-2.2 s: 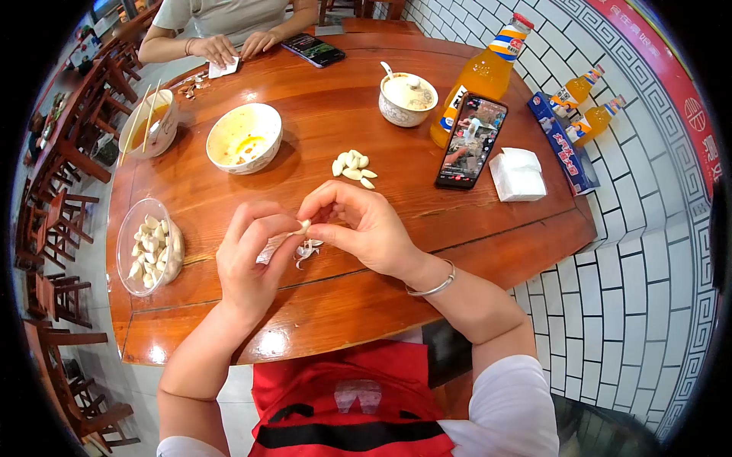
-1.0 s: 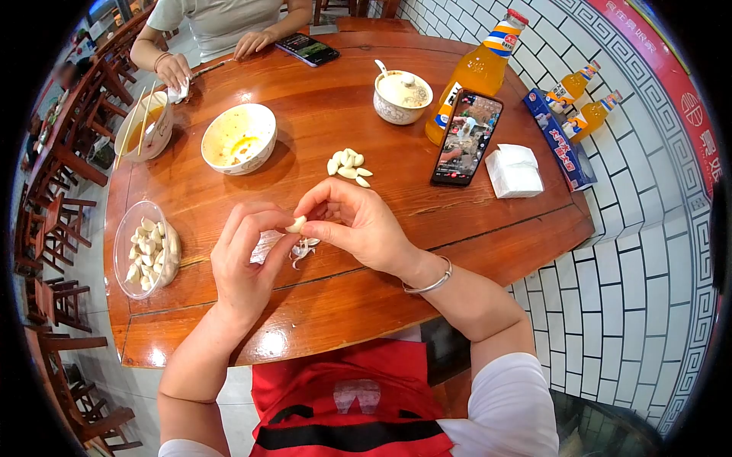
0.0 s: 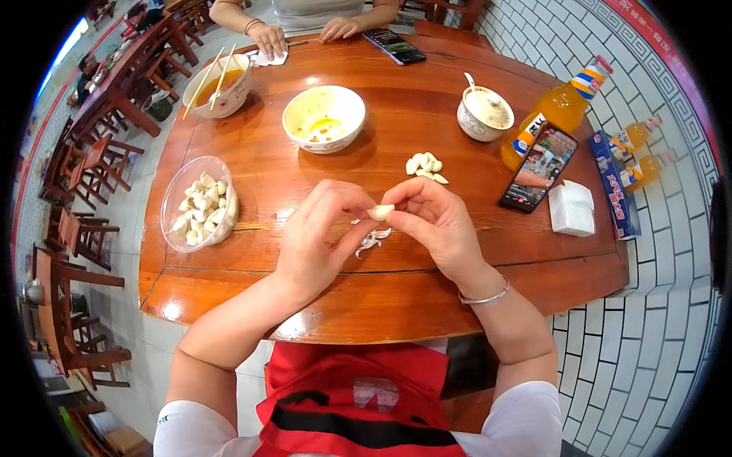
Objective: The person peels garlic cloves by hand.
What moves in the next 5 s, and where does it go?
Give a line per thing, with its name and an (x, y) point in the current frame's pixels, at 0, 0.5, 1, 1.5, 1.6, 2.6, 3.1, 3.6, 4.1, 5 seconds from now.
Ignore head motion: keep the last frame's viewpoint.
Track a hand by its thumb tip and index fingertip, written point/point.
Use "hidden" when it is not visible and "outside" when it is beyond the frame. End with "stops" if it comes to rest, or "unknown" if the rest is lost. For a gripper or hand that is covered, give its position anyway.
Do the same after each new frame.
left hand: (370, 223)/(365, 206) (372, 220)/(367, 206) (369, 215)/(373, 214) (377, 228)/(370, 213) (375, 227)/(370, 213) (375, 226)/(375, 209) (381, 233)/(378, 223) (381, 232)/(380, 219) (379, 234)/(377, 220) (378, 233)/(375, 223)
right hand: (388, 216)/(387, 201) (389, 219)/(383, 199) (390, 215)/(387, 201) (390, 215)/(392, 206) (390, 216)/(390, 202) (393, 216)/(382, 201) (392, 214)/(376, 205) stops

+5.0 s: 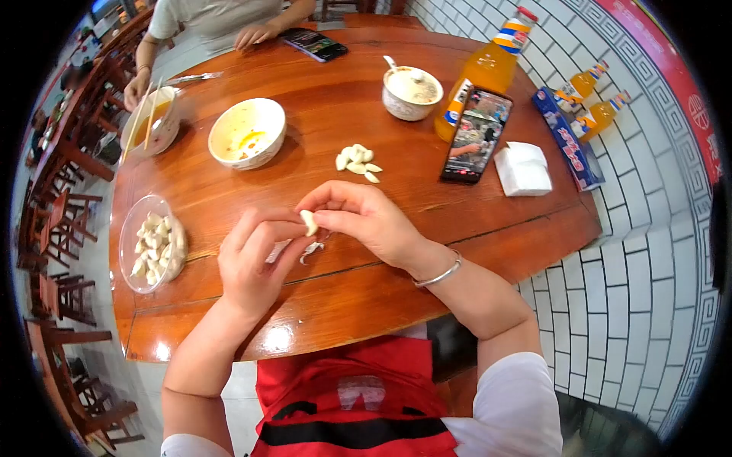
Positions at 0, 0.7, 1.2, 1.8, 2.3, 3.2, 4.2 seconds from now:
left hand: (308, 237)/(299, 228) (302, 235)/(290, 225) (304, 238)/(297, 228) (305, 241)/(297, 231) (311, 241)/(301, 231) (308, 239)/(297, 231) (302, 234)/(271, 223)
right hand: (315, 215)/(301, 210) (316, 213)/(300, 199) (315, 214)/(295, 208) (316, 217)/(295, 213) (314, 222)/(292, 218) (311, 228)/(289, 215) (315, 234)/(288, 208)

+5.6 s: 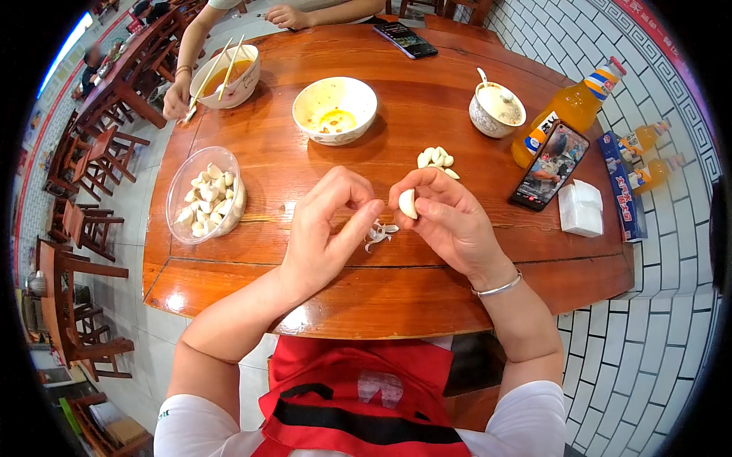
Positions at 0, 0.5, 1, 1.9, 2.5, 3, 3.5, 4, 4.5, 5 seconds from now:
garlic clove: (407, 203) (405, 201) (402, 202) (394, 210) (405, 198) (397, 208) stops
left hand: (373, 208)/(365, 207) (374, 204)/(371, 196) (375, 205)/(372, 194) (376, 212)/(369, 206) (384, 222)/(377, 215) (380, 210)/(373, 202) stops
right hand: (421, 203)/(403, 182) (424, 196)/(399, 179) (423, 199)/(404, 188) (404, 208)/(395, 203) (426, 192)/(411, 191) (415, 196)/(407, 198) (410, 197)/(404, 205) (409, 198)/(403, 207) stops

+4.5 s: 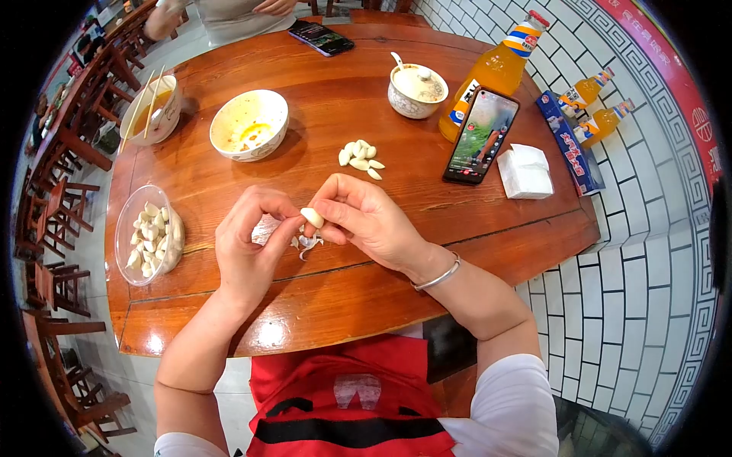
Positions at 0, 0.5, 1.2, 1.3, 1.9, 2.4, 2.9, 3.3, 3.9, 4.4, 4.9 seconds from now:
garlic clove: (312, 217) (313, 217) (307, 214) (308, 209) (324, 198) (310, 215) (308, 220) (316, 208) (311, 216) (310, 219) (316, 216)
left hand: (296, 221)/(288, 215) (297, 220)/(288, 215) (296, 220)/(286, 218) (297, 221)/(287, 219) (303, 235)/(296, 232) (293, 217)/(286, 212) (293, 220)/(284, 216) (297, 227)/(291, 224) (293, 217)/(287, 210) (299, 221)/(293, 214) (302, 225)/(297, 219)
right hand: (319, 200)/(318, 211) (319, 201)/(314, 212) (313, 212)/(305, 209) (316, 208)/(306, 204) (337, 182)/(321, 181) (323, 206)/(308, 200) (316, 212)/(305, 207) (329, 199)/(312, 194) (323, 211)/(304, 205) (315, 216)/(309, 211) (316, 211)/(308, 205)

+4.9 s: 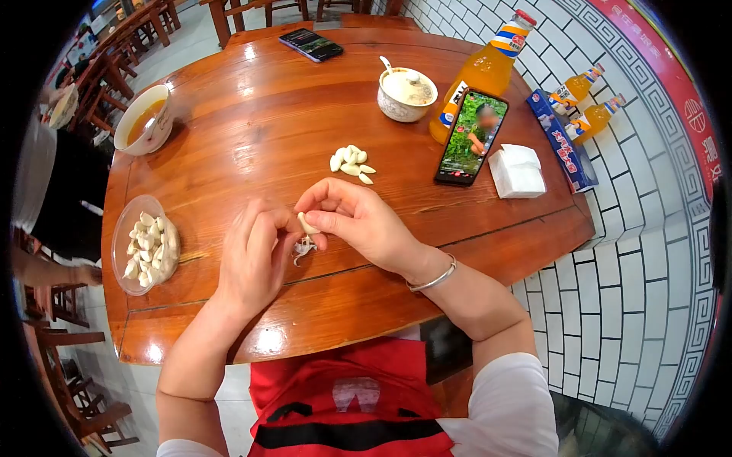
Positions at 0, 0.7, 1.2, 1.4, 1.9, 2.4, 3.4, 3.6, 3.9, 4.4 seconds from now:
garlic clove: (308, 223) (310, 203) (305, 213) (303, 219) (306, 225) (305, 222) (313, 217) (308, 217) (303, 220) (300, 219)
left hand: (294, 232)/(289, 226) (297, 242)/(292, 237) (285, 221)/(282, 212) (287, 224)/(281, 212) (290, 230)/(284, 224) (296, 236)/(286, 231) (294, 233)/(283, 227) (295, 233)/(287, 212) (293, 228)/(287, 207) (285, 217)/(286, 218)
right hand: (308, 218)/(300, 212) (321, 197)/(305, 191) (319, 203)/(302, 199) (315, 210)/(302, 208) (308, 216)/(303, 219) (312, 212)/(307, 208) (318, 200)/(314, 208) (317, 199)/(311, 209) (314, 206)/(304, 212) (306, 227)/(298, 209)

